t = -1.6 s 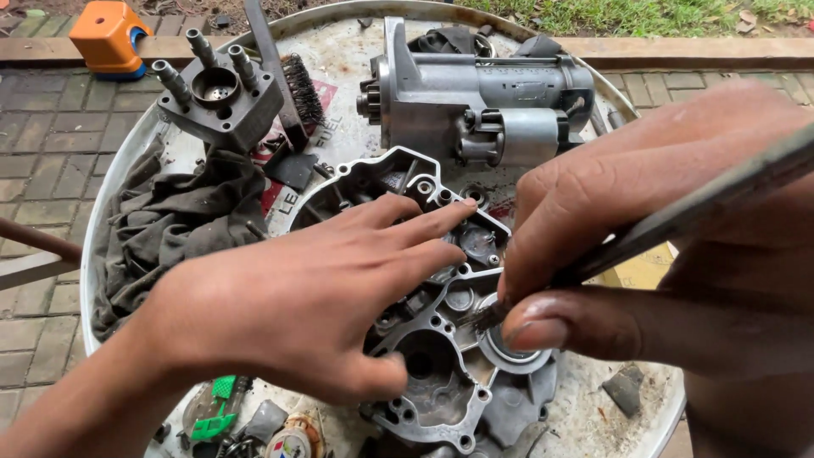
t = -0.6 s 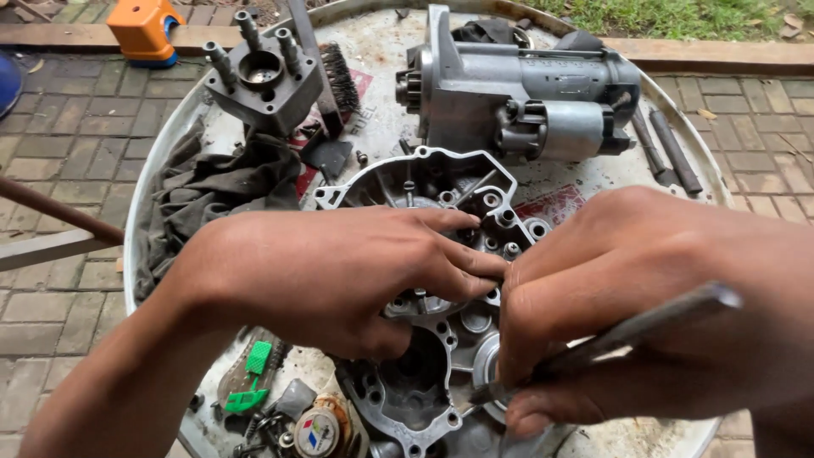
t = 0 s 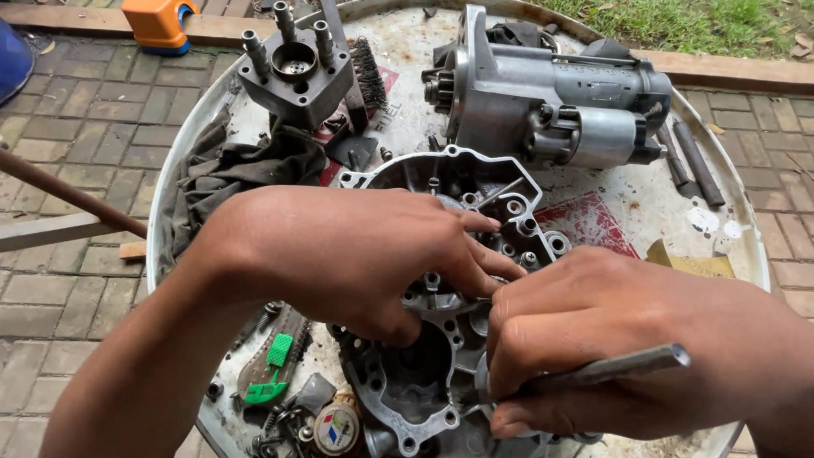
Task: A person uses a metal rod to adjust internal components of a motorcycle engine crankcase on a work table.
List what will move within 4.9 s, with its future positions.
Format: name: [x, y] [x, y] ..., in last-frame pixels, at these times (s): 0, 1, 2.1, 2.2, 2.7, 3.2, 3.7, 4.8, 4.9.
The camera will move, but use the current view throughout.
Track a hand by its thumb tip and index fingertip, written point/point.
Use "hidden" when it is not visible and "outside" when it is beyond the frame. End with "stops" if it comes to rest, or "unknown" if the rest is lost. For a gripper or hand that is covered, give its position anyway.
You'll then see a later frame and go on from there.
metal rod with flat tip: [579, 377] [549, 413] [523, 437] [525, 444] [545, 411] [539, 391] [538, 414] [537, 449] [542, 449]
left hand: [396, 326]/[495, 325] [408, 334]/[476, 304] [412, 329]/[459, 308] [407, 322]/[473, 303] [412, 331]/[455, 311] [412, 340]/[461, 312] [408, 326]/[472, 309] [410, 333]/[468, 307] [410, 336]/[481, 300]
right hand: [500, 418]/[521, 400] [456, 414]/[517, 394] [464, 420]/[497, 420] [473, 430]/[515, 428] [481, 394]/[507, 414] [479, 422]/[528, 399] [473, 432]/[523, 418] [491, 424]/[494, 424] [503, 416]/[480, 412]

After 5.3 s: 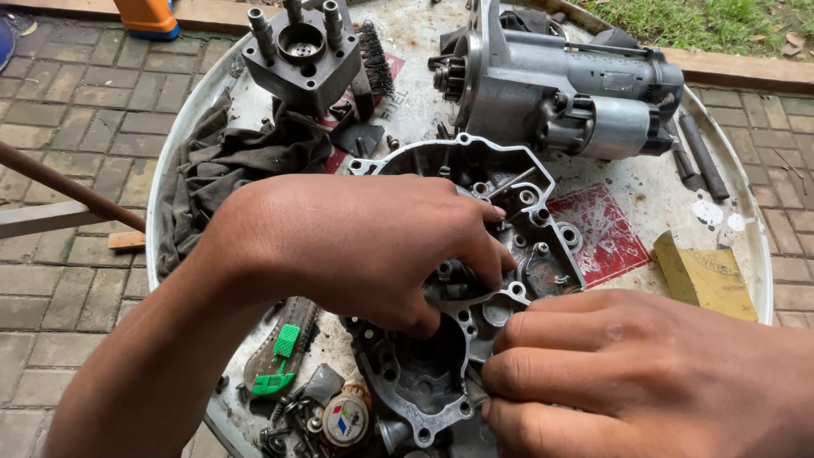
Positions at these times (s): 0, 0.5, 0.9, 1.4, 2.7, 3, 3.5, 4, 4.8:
metal rod with flat tip: [481, 385] [497, 383] [525, 355] [564, 315] [585, 338] [614, 326] [653, 310] [652, 340] [530, 305]
aluminium engine crankcase half: [460, 303] [463, 302] [462, 302] [463, 306] [464, 320] stops
left hand: [420, 326]/[478, 301] [424, 322]/[464, 304] [426, 333]/[500, 288] [420, 331]/[480, 314] [423, 339]/[506, 307] [425, 336]/[508, 301] [421, 339]/[502, 302] [424, 334]/[497, 303] [425, 330]/[490, 324]
right hand: [538, 445]/[496, 423] [543, 428]/[531, 419] [562, 452]/[573, 434] [516, 377]/[514, 377] [514, 402]/[528, 384] [529, 376]/[538, 365] [551, 363]/[554, 348] [553, 392]/[551, 378] [471, 362]/[542, 373]

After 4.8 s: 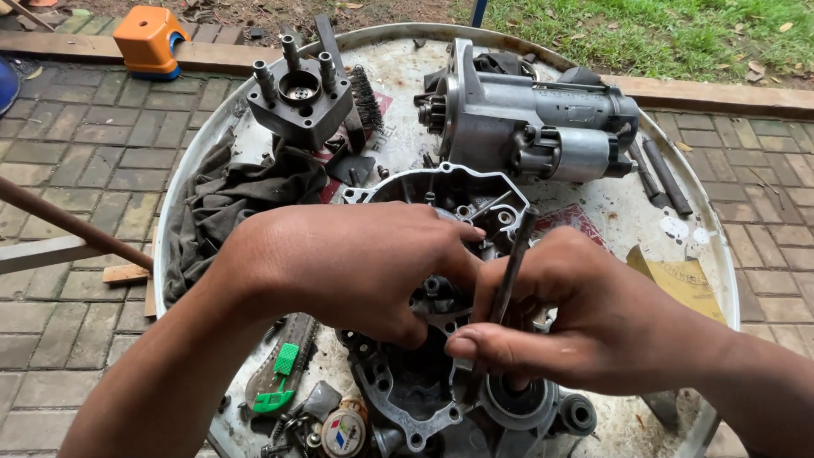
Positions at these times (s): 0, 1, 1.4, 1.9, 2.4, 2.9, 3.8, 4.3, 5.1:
metal rod with flat tip: [501, 303] [515, 306] [544, 375] [537, 351] [563, 406] [542, 369] [528, 369] [531, 377] [557, 385]
left hand: [414, 335]/[473, 328] [413, 336]/[470, 320] [409, 333]/[453, 311] [404, 336]/[454, 317] [403, 331]/[442, 313] [405, 331]/[449, 315] [410, 338]/[459, 316] [411, 338]/[466, 310] [411, 344]/[471, 309]
right hand: [452, 353]/[515, 363] [462, 350]/[479, 357] [465, 382]/[476, 372] [478, 380]/[467, 365] [489, 399]/[499, 393] [470, 382]/[527, 371] [462, 401]/[504, 384] [466, 391]/[521, 380] [493, 386]/[496, 410]

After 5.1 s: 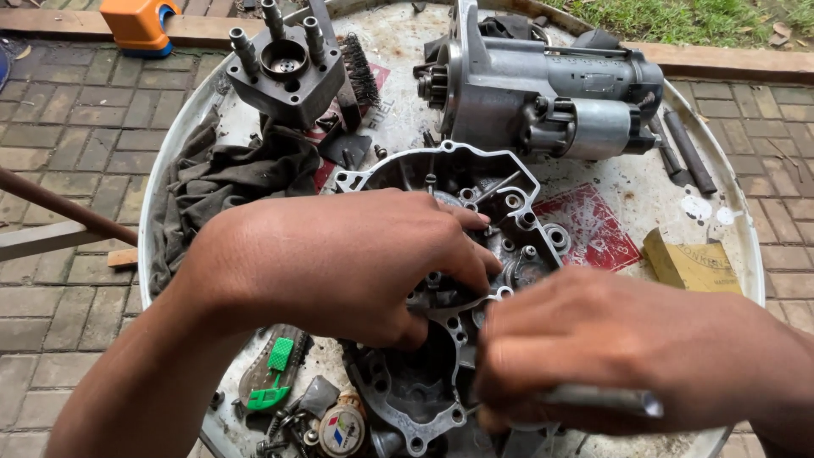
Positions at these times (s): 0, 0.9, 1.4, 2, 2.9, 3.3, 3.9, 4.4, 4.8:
metal rod with flat tip: [572, 396] [573, 410] [473, 379] [470, 380] [469, 385] [587, 454] [589, 450] [575, 421] [574, 426]
left hand: [410, 343]/[476, 303] [405, 333]/[468, 305] [406, 335]/[451, 310] [408, 333]/[450, 309] [406, 330]/[439, 311] stops
right hand: [500, 394]/[503, 423] [480, 408]/[500, 395] [474, 420]/[492, 398] [473, 424]/[494, 410] [504, 429]/[487, 415] [514, 426]/[486, 414] [500, 420]/[486, 406] [488, 406]/[509, 397] [480, 417]/[507, 399]

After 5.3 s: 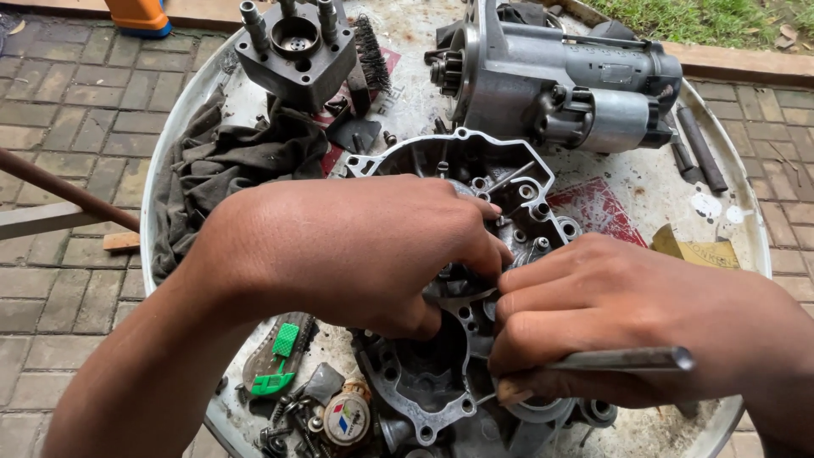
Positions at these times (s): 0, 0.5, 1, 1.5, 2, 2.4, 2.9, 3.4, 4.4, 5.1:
metal rod with flat tip: [591, 361] [603, 378] [613, 398] [584, 423] [559, 432] [559, 440] [551, 450] [483, 379] [582, 373] outside
left hand: [419, 317]/[458, 302] [422, 312]/[457, 301] [418, 313]/[452, 302] [413, 315]/[450, 300] [420, 313]/[454, 301] [416, 312]/[450, 300] [418, 313]/[455, 301] [419, 310]/[444, 299] [420, 322]/[475, 302] [427, 333]/[505, 286]
right hand: [521, 386]/[525, 382] [525, 381]/[530, 387] [525, 385]/[528, 390] [499, 392]/[514, 388] [492, 397]/[509, 389] [501, 401]/[519, 394] [513, 421]/[514, 401] [478, 415]/[499, 404] [498, 387]/[497, 376] outside

